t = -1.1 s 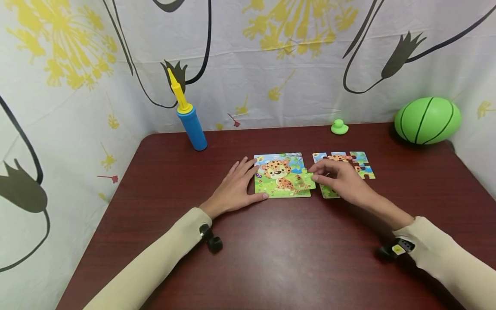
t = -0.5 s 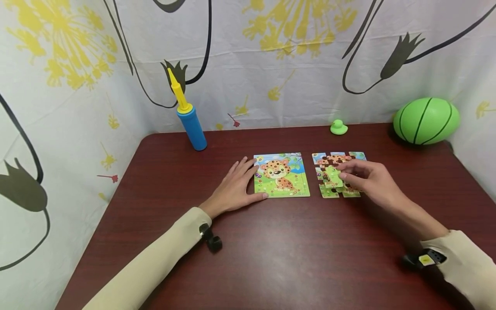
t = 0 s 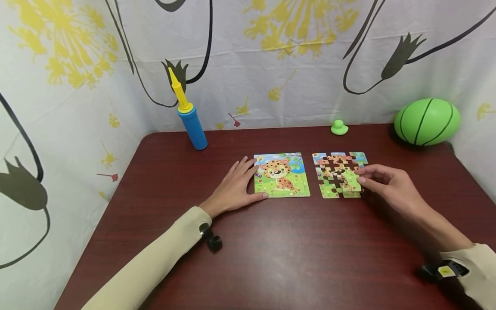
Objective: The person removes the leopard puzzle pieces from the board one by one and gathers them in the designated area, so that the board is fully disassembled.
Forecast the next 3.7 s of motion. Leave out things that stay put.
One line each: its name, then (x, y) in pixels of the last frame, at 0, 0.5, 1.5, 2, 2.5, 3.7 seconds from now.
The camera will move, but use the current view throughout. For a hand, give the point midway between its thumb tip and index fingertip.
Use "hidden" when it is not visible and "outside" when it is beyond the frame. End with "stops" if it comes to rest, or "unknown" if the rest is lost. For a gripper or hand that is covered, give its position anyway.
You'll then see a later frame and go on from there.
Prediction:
green corner puzzle piece: (350, 181) (360, 185) (372, 187) stops
right hand: (362, 176) (370, 182) (382, 182) (383, 183) (383, 183) (380, 187)

